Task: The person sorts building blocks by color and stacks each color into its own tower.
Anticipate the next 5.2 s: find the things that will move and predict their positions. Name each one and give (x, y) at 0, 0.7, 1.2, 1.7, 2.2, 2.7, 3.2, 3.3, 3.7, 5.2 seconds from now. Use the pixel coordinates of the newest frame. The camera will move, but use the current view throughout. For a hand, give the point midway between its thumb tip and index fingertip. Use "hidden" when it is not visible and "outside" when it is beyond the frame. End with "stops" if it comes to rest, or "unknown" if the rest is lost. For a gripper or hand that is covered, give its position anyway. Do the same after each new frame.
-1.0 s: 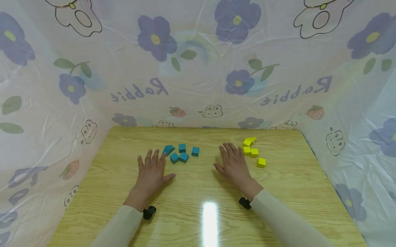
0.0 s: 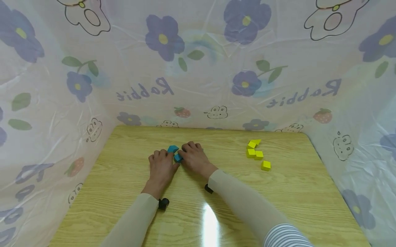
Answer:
teal cube block: (178, 158) (189, 166) (193, 173) stops
teal cube block: (188, 157) (188, 157) (188, 157) (188, 157) (188, 157) (188, 157) (188, 157) (188, 157) (188, 157) (204, 171)
left hand: (177, 161) (188, 167) (190, 175) stops
right hand: (182, 157) (193, 167) (198, 174) (198, 174) (199, 174) (201, 156) (193, 159) (193, 159) (193, 159) (209, 172)

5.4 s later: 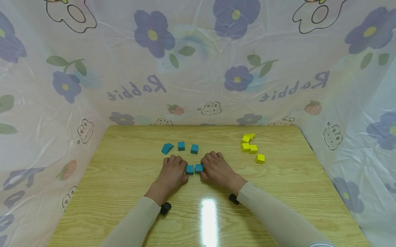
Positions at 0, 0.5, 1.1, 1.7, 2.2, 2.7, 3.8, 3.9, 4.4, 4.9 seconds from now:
right hand: (204, 169) (204, 169) (203, 169) (203, 169) (205, 156) (203, 148) (203, 149) (204, 149) (205, 150) (204, 153)

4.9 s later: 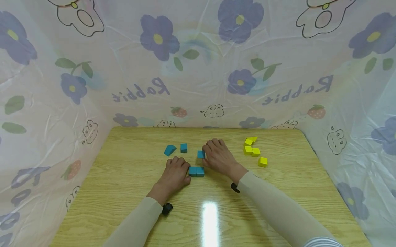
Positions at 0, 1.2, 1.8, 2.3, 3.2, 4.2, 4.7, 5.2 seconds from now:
teal cube block: (201, 154) (194, 166) stops
right hand: (206, 155) (198, 166) (198, 168) (197, 168) (197, 167) (198, 148) (192, 146) (189, 148)

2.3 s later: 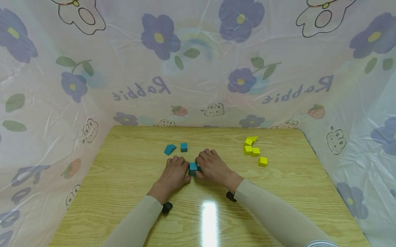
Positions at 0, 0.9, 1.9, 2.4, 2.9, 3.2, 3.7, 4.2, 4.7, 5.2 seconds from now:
teal cube block: (184, 147) (184, 147) (184, 147) (184, 147) (184, 147) (186, 147) (198, 146) (203, 148) (204, 156) (203, 166)
right hand: (198, 167) (197, 166) (198, 147) (192, 145) (189, 147) (191, 147) (203, 146) (209, 148) (210, 157) (208, 167)

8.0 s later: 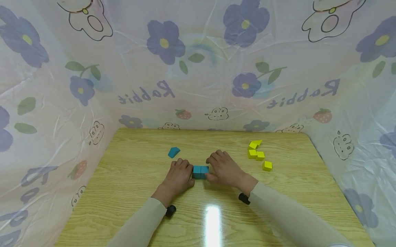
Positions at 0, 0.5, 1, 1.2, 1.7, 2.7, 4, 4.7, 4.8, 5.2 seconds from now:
teal triangular block: (174, 152) (174, 152) (174, 152) (174, 152) (174, 152) (173, 153) (192, 147) (198, 159) (198, 161) (198, 167)
right hand: (208, 169) (204, 150) (196, 146) (192, 145) (178, 145) (177, 148) (200, 146) (205, 160) (205, 162) (206, 166)

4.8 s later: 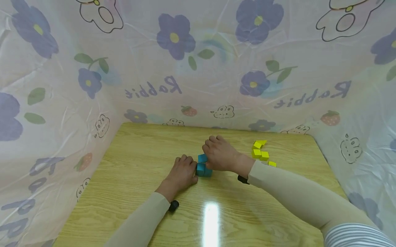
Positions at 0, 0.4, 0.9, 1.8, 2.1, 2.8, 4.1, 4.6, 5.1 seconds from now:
teal triangular block: (203, 158) (203, 164) (203, 165) (203, 165) (203, 165) (203, 166) (207, 166) stops
left hand: (197, 173) (197, 173) (197, 174) (197, 174) (197, 174) (197, 174) (199, 173) (210, 166) (238, 169)
right hand: (210, 159) (211, 164) (209, 166) (209, 166) (209, 166) (209, 166) (220, 156) (234, 158) (253, 160)

